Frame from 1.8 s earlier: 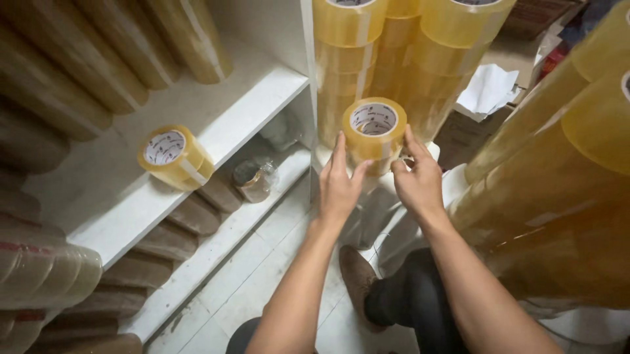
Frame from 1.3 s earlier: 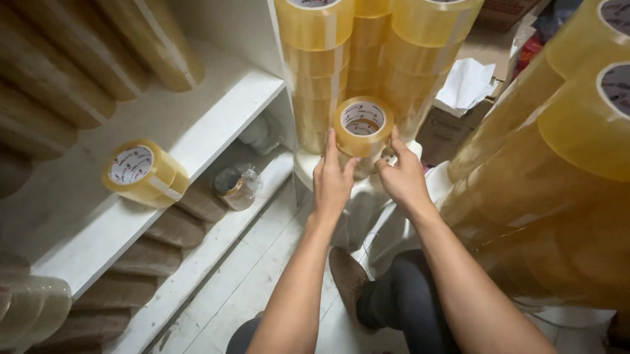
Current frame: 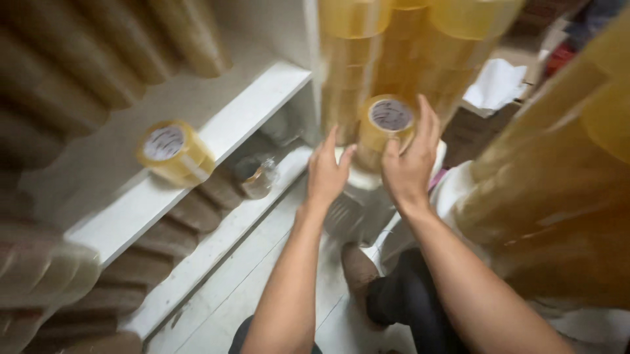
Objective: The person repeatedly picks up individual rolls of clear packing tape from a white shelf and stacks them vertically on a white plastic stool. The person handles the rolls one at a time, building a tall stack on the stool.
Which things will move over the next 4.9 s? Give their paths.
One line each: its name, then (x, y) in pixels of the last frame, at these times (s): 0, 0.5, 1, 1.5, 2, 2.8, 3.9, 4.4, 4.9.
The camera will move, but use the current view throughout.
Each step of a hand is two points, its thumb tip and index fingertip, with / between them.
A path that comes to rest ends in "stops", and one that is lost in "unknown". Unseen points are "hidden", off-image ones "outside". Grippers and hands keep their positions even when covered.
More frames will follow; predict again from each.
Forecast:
clear yellowish tape roll: (168, 148) (166, 144) (168, 146) (168, 135) (258, 84) (407, 97) (400, 103) (399, 114) (399, 114)
clear yellowish tape roll: (190, 168) (190, 168) (190, 168) (190, 168) (190, 168) (190, 168) (190, 168) (190, 168) (178, 159)
left hand: (354, 147)/(335, 124) (188, 163)/(170, 149) (178, 167)/(134, 164) (176, 160)/(139, 157) (264, 129)/(220, 110) (399, 136)/(373, 104) (393, 138)/(369, 108) (301, 124)/(288, 110) (199, 167)/(132, 162)
right hand: (396, 144)/(420, 96) (231, 171)/(230, 125) (193, 184)/(196, 140) (193, 173)/(193, 126) (297, 126)/(298, 81) (436, 141)/(441, 103) (418, 145)/(427, 113) (353, 145)/(342, 112) (220, 177)/(217, 146)

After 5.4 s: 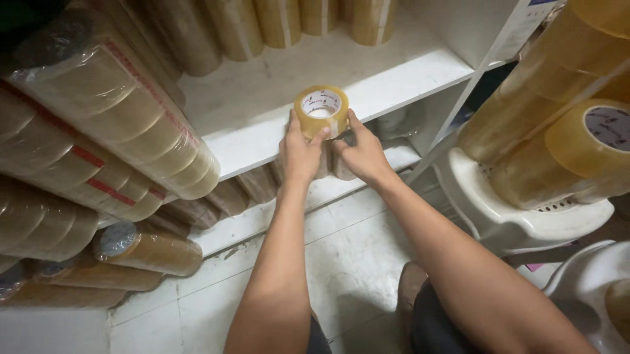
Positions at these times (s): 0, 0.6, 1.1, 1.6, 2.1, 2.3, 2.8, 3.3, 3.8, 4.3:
clear yellowish tape roll: (321, 110) (409, 76) (570, 74) outside outside outside outside outside stops
left hand: (326, 129)/(292, 109) (413, 106)/(365, 70) (556, 121)/(508, 59) outside/(619, 87) outside/(614, 90) (628, 153)/(612, 89) outside/(609, 92) (402, 119)/(382, 100) (373, 62)/(348, 57) (377, 48)/(357, 27)
right hand: (335, 142)/(348, 112) (428, 122)/(447, 76) (586, 137)/outside outside outside outside outside (450, 140)/(453, 96) (383, 68)/(392, 38) (383, 36)/(400, 13)

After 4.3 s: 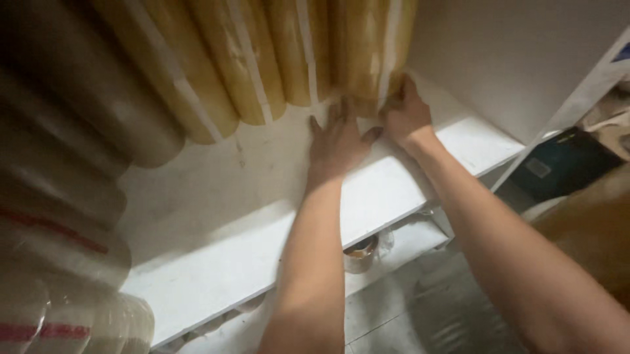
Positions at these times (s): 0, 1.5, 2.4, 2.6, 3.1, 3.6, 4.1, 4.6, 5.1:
clear yellowish tape roll: hidden (304, 49) hidden hidden outside outside outside stops
clear yellowish tape roll: hidden (318, 117) (318, 117) (318, 117) (318, 117) (318, 117) (318, 117) (318, 117) (308, 110)
clear yellowish tape roll: (377, 34) (337, 205) stops
clear yellowish tape roll: (374, 69) (340, 227) stops
clear yellowish tape roll: (372, 99) (341, 242) stops
left hand: (380, 125)/(350, 97) (311, 108)/(211, 88) unknown
right hand: (385, 107)/(404, 77) (362, 163)/(446, 11) unknown

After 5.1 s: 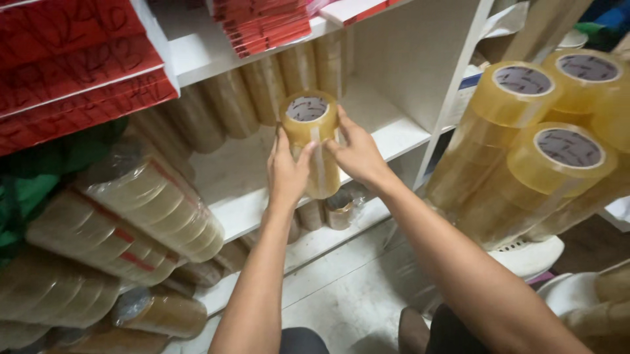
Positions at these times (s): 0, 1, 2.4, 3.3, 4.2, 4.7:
clear yellowish tape roll: (309, 116) (591, 105) (594, 133) stops
clear yellowish tape roll: (315, 147) (315, 147) (315, 147) (315, 147) (373, 94) (604, 64)
left hand: (314, 143)/(281, 124) (582, 155)/(535, 100) (592, 180)/(544, 120) (316, 153)/(280, 134) (377, 129)/(333, 99) (604, 111)/(537, 62)
right hand: (326, 141)/(337, 105) (625, 160)/outside (603, 199)/outside (364, 174)/(371, 140) (401, 144)/(416, 89) outside

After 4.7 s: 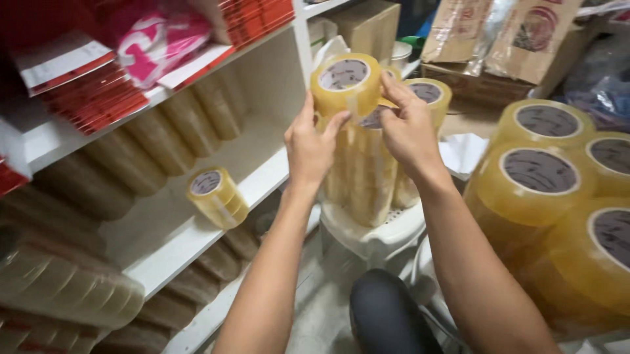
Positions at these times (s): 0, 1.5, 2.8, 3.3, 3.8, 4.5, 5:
clear yellowish tape roll: (345, 84) (363, 56) (377, 63) stops
clear yellowish tape roll: (210, 188) (210, 188) (210, 188) (210, 188) (210, 188) (203, 180) (246, 114)
left hand: (349, 114)/(308, 90) (367, 69)/(344, 59) (371, 86)/(347, 54) (350, 71)/(328, 41) (222, 163)/(201, 152) (214, 199)/(177, 182) (257, 138)/(213, 114)
right hand: (389, 113)/(382, 70) (392, 63)/(384, 40) (406, 78)/(414, 52) (411, 71)/(419, 51) (260, 152)/(245, 132) (218, 198)/(221, 171) (264, 127)/(271, 99)

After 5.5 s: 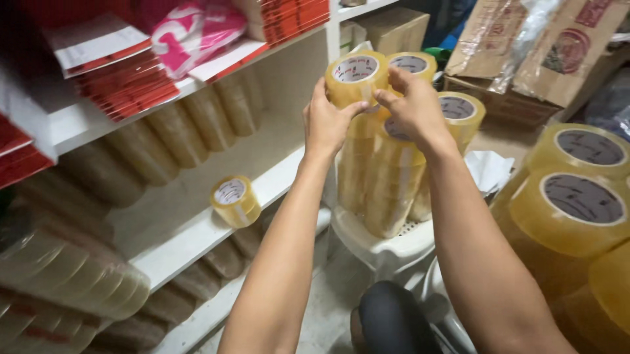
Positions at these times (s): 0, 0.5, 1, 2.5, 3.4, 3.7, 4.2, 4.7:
clear yellowish tape roll: (356, 79) (366, 89) stops
clear yellowish tape roll: (232, 197) (232, 197) (232, 197) (229, 198) (231, 173) (279, 132) (422, 73) (468, 86)
left hand: (368, 103)/(340, 82) (379, 112)/(339, 78) (373, 111)/(336, 80) (225, 206)/(201, 196) (236, 198)/(203, 181) (283, 167)/(243, 140) (414, 108)/(382, 70) (452, 113)/(433, 78)
right hand: (376, 93)/(388, 69) (386, 103)/(395, 87) (392, 109)/(396, 87) (265, 209)/(264, 188) (246, 193)/(245, 164) (310, 152)/(303, 126) (455, 109)/(456, 60) (489, 129)/(510, 83)

